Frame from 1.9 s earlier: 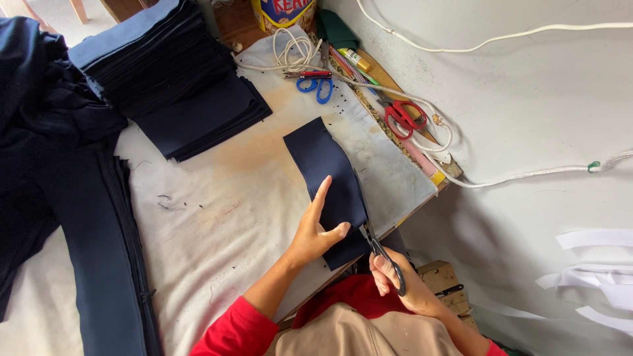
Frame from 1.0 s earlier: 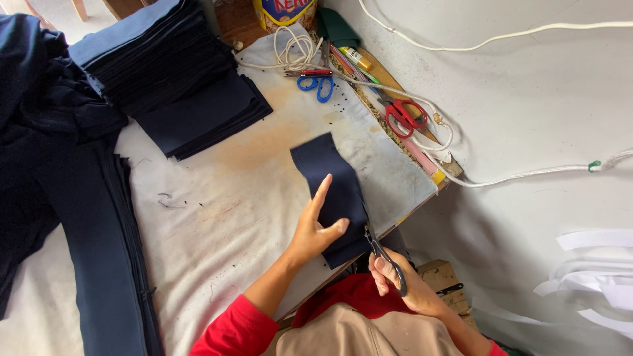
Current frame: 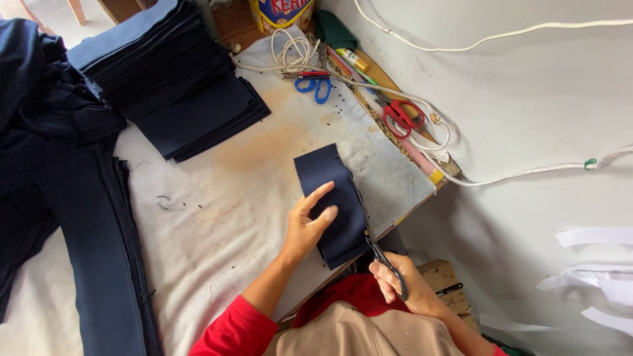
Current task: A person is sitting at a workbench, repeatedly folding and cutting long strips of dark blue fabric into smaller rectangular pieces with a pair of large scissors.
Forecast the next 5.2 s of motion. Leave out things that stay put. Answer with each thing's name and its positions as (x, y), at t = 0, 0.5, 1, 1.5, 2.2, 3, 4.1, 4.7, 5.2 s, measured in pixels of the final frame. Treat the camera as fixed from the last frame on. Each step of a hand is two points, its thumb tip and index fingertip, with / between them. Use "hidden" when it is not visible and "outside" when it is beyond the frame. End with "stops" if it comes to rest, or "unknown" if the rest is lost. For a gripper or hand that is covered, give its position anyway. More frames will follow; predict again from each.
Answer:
large black-handled scissors: (371, 240) (375, 242) (373, 245) (373, 241) (373, 243) (372, 242) (378, 232) (377, 178) (376, 137)
navy fabric strip: (334, 200) (341, 210) (342, 217) (342, 211) (342, 212) (341, 214) (351, 219) (335, 213) (298, 205)
left hand: (334, 209)/(332, 185) (341, 224)/(328, 178) (333, 210)/(329, 183) (339, 222)/(325, 178) (340, 221)/(325, 178) (341, 224)/(327, 181) (349, 236)/(343, 189) (331, 214)/(314, 172) (260, 170)/(241, 147)
right hand: (368, 264)/(386, 279) (370, 259)/(380, 273) (366, 264)/(382, 279) (371, 260)/(383, 276) (370, 265)/(372, 273) (368, 266)/(373, 278) (378, 248)/(376, 266) (369, 207)/(375, 210) (355, 206)/(350, 198)

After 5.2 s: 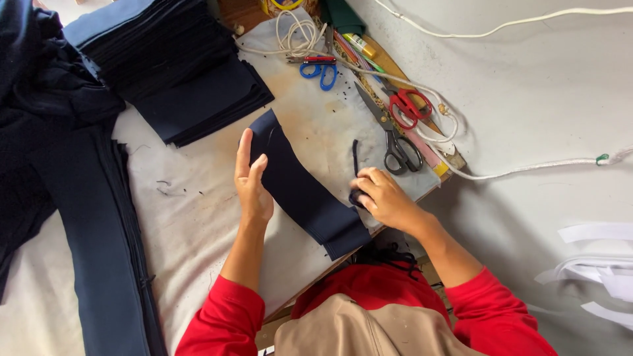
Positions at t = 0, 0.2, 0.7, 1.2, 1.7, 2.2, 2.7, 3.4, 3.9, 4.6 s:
navy fabric strip: (302, 193) (301, 195) (304, 198) (312, 208) (315, 204) (331, 211) (333, 212) (330, 213) (334, 221) (310, 179)
thin navy fabric trimming: (355, 188) (397, 267) hidden hidden hidden hidden hidden hidden hidden hidden
left hand: (264, 156)/(244, 131) (263, 158)/(247, 133) (266, 159)/(260, 135) (283, 158)/(288, 140) (291, 165)/(274, 142) (322, 191)/(327, 165) (323, 194)/(329, 169) (320, 191)/(333, 178) (338, 208)/(340, 188) (265, 158)/(261, 152)
right hand: (359, 195)/(354, 187) (384, 233)/(382, 238) (362, 251)/(357, 244) (333, 189)/(339, 169) (334, 195)/(331, 188) (329, 174)/(333, 177) (333, 176)/(337, 178) (352, 186)/(354, 184) (352, 196)/(354, 189) (358, 177)/(355, 163)

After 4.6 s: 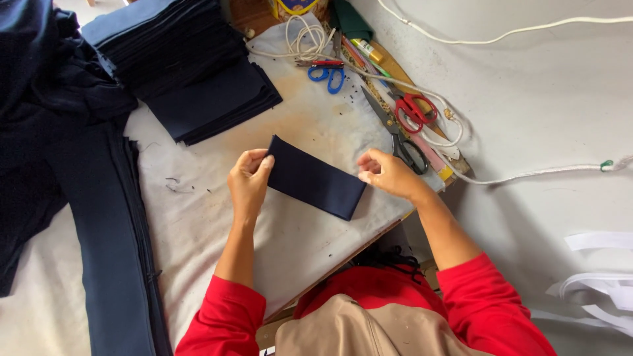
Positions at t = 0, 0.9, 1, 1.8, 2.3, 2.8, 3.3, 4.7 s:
large black-handled scissors: (392, 127) (392, 127) (392, 127) (392, 127) (392, 127) (393, 145) (397, 217) (378, 228)
navy fabric strip: (315, 179) (300, 175) (300, 176) (306, 182) stops
left hand: (271, 157)/(268, 151) (341, 206)/(341, 189) (341, 204)/(342, 180) (348, 217)/(349, 179) (348, 212)/(344, 204) (349, 207)/(348, 195) (348, 207)/(349, 199) (350, 212)/(349, 206)
right hand: (363, 178)/(360, 165) (353, 191)/(363, 184) (352, 187)/(362, 172) (348, 207)/(351, 184) (374, 189)/(367, 181) (403, 184)/(410, 172) (388, 252)/(398, 245) (369, 268)/(394, 255)

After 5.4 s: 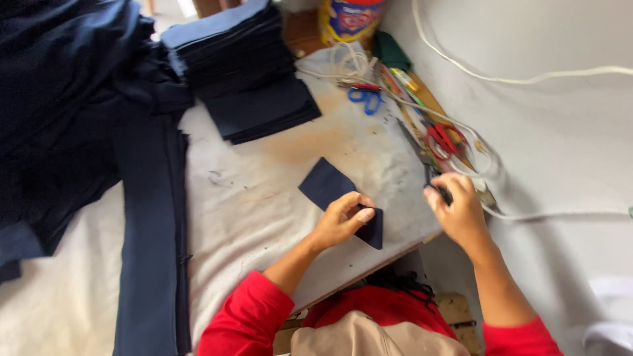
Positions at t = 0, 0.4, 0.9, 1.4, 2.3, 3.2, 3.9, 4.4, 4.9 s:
navy fabric strip: (336, 193) (364, 167) (259, 63) (268, 97) (267, 96) (268, 95) (275, 98) stops
navy fabric strip: (150, 232) (150, 232) (150, 232) (150, 232) (150, 232) (150, 232) (150, 232) (150, 232) (88, 262)
left hand: (370, 211)/(372, 205) (352, 188)/(344, 175) (361, 200)/(357, 187) (362, 198)/(357, 185) (364, 201)/(358, 187) (366, 203)/(360, 187) (374, 202)/(370, 188) (393, 209)/(386, 198) (339, 172)/(334, 162)
right hand: (427, 192)/(434, 183) (391, 154)/(408, 173) (286, 28)/(297, 32) (304, 86)/(317, 86) (304, 90)/(323, 98) (307, 97)/(319, 99) (258, 134)/(254, 126) (179, 304)/(166, 304) (166, 296)/(167, 297)

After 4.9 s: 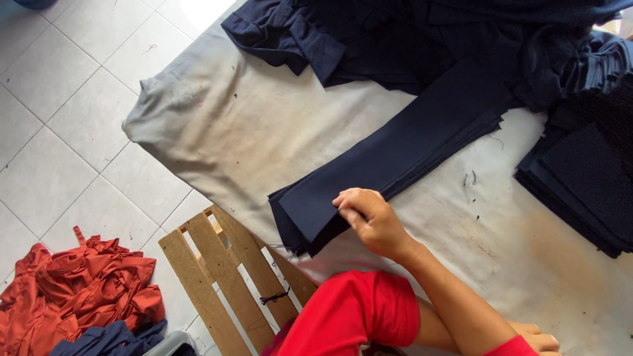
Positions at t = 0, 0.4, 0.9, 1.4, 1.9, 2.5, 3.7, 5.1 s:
navy fabric strip: (386, 156) (442, 220) outside outside outside outside outside (620, 355)
left hand: (579, 334)/(580, 317) (594, 338)/(604, 330) (506, 326)/(526, 352) (520, 323)/(533, 332) (529, 325)/(542, 329) (527, 326)/(541, 328) (525, 326)/(540, 327) (531, 350)/(544, 353)
right hand: (341, 210)/(341, 211) (550, 274)/(547, 265) outside outside outside outside outside outside

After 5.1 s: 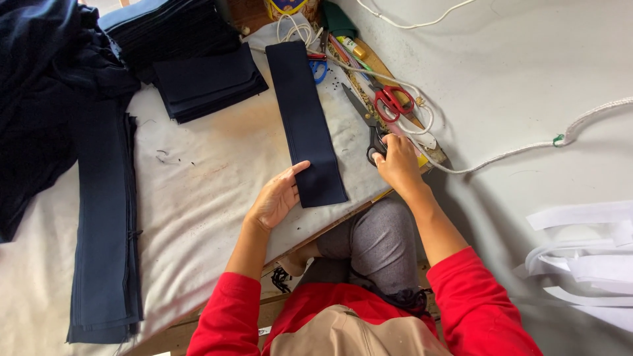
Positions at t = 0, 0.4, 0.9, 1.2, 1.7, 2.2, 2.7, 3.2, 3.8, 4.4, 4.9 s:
large black-handled scissors: (369, 120) (372, 135) (371, 197) (364, 223) (349, 212) (350, 208) (349, 202) (353, 209) (347, 198) (347, 198) (349, 207)
navy fabric strip: (305, 124) (302, 121) (300, 116) (299, 104) stops
left hand: (290, 174)/(305, 163) (291, 183)/(297, 169) (308, 182)/(307, 162) (314, 165)/(316, 152) (315, 165)/(309, 143) (320, 171)/(313, 146) (321, 174)/(315, 148) (321, 172)/(316, 147) (323, 178)/(316, 148) (323, 177)/(316, 148) (315, 168)/(316, 155)
right hand: (376, 157)/(385, 143) (381, 163)/(384, 158) (376, 230)/(370, 231) (367, 266)/(365, 266) (360, 259)/(351, 260) (360, 256)/(353, 257) (359, 246)/(355, 252) (357, 251)/(365, 267) (353, 242)/(356, 252) (354, 238)/(357, 254) (354, 250)/(359, 260)

